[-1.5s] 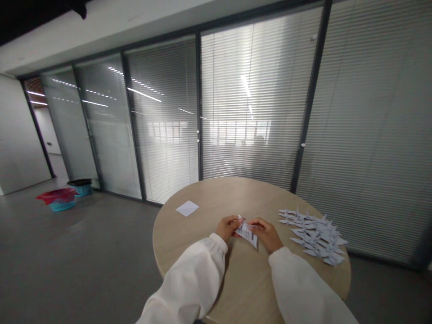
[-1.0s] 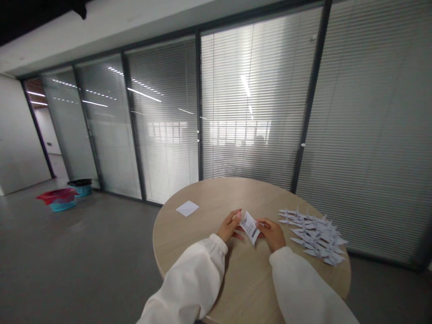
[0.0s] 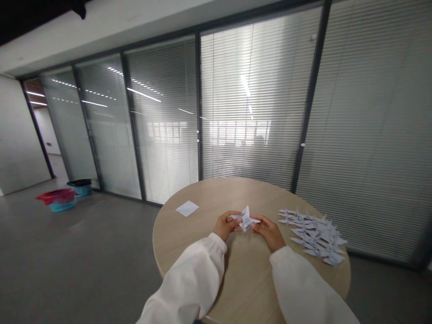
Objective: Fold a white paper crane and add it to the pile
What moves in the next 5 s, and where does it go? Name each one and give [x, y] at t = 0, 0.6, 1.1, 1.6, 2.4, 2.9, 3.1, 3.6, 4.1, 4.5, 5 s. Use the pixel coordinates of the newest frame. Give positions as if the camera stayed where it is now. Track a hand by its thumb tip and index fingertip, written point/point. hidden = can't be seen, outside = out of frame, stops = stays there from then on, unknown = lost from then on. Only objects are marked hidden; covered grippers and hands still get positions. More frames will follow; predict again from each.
right hand: [254, 224]/[252, 217] [254, 224]/[252, 218] [255, 223]/[252, 218] [255, 224]/[253, 218] [257, 222]/[255, 217] [256, 221]/[256, 217] [258, 221]/[257, 219] [261, 218]/[259, 217] [256, 221]/[255, 217] stops

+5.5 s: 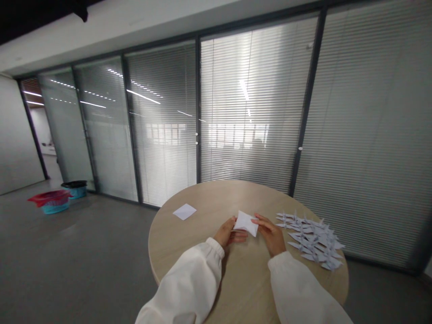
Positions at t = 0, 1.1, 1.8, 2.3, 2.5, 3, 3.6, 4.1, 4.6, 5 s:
left hand: [236, 218]/[242, 221] [242, 226]/[240, 219] [238, 223]/[237, 217] [240, 225]/[241, 219] [239, 224]/[240, 217] [244, 237]/[232, 206] [242, 231]/[240, 214] [242, 230]/[243, 218] [236, 220]/[239, 212] [236, 219]/[238, 216]
right hand: [258, 226]/[254, 221] [256, 225]/[253, 221] [254, 226]/[251, 220] [254, 226]/[252, 220] [254, 227]/[251, 222] [255, 225]/[252, 224] [248, 230]/[249, 221] [250, 229]/[247, 223] [256, 225]/[253, 220] [256, 224]/[253, 219]

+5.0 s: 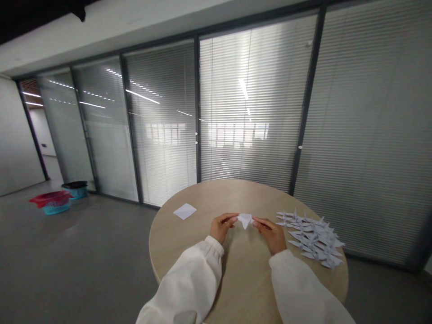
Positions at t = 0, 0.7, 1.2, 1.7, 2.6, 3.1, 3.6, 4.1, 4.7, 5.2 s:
left hand: [236, 218]/[238, 216] [237, 220]/[237, 219] [234, 218]/[233, 217] [234, 218]/[233, 217] [235, 219]/[235, 215] [241, 224]/[240, 218] [241, 225]/[241, 219] [241, 225]/[241, 221] [240, 223]/[241, 224] [235, 219]/[237, 220]

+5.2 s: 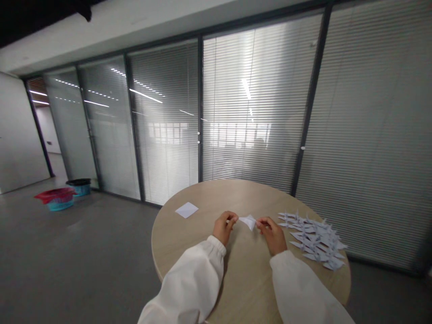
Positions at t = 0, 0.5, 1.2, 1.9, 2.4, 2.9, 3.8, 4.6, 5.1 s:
white origami paper, partly folded: [249, 222] [249, 222] [245, 225] [243, 220] [244, 220] [248, 225] [249, 231] [246, 237] [246, 236]
left hand: [237, 218]/[238, 220] [234, 216]/[237, 216] [239, 220]/[240, 222] [236, 217]/[237, 217] [237, 217]/[238, 217] [240, 223]/[238, 226] [239, 220]/[240, 216] [248, 228]/[250, 225] [248, 227]/[248, 226]
right hand: [259, 223]/[257, 223] [259, 223]/[258, 223] [255, 227]/[254, 227] [257, 225]/[255, 224] [257, 225]/[256, 224] [256, 227]/[254, 222] [254, 228]/[253, 229] [250, 230]/[249, 230] [249, 229]/[250, 227]

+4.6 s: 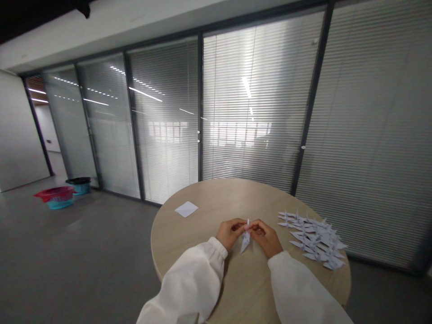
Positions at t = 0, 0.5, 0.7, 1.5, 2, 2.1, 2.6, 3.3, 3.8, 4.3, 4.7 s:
white origami paper, partly folded: [246, 237] [246, 235] [245, 237] [248, 233] [249, 233] [248, 233] [248, 233] [247, 232] [246, 231] [243, 228] [247, 225]
left hand: [248, 227]/[250, 225] [248, 226]/[248, 226] [247, 226]/[247, 226] [246, 222]/[247, 223] [247, 223]/[247, 222] [247, 223]/[246, 222] [248, 223]/[247, 224] [247, 224]/[248, 226] [248, 223]/[248, 227] [244, 220]/[245, 222] [243, 219]/[247, 218]
right hand: [250, 230]/[249, 229] [249, 228]/[250, 227] [250, 229]/[248, 229] [253, 227]/[249, 225] [252, 226]/[249, 225] [252, 226]/[249, 225] [251, 226]/[248, 223] [250, 226]/[247, 223] [249, 226]/[247, 224] [247, 228]/[243, 221] [252, 226]/[246, 218]

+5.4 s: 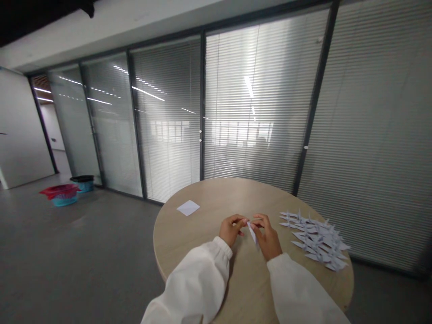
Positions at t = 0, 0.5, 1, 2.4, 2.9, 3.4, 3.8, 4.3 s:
white origami paper, partly folded: [252, 233] [253, 233] [251, 234] [250, 220] stops
left hand: [247, 220]/[249, 222] [247, 221]/[248, 222] [248, 221]/[247, 224] [244, 219]/[243, 214] [244, 219]/[243, 218] [239, 217]/[239, 215] [240, 217]/[240, 213] [240, 215]/[240, 212]
right hand: [254, 225]/[255, 217] [251, 225]/[251, 225] [250, 226]/[248, 226] [260, 222]/[258, 218] [260, 223]/[258, 218] [263, 222]/[261, 218] [263, 221]/[262, 214] [264, 220]/[261, 214]

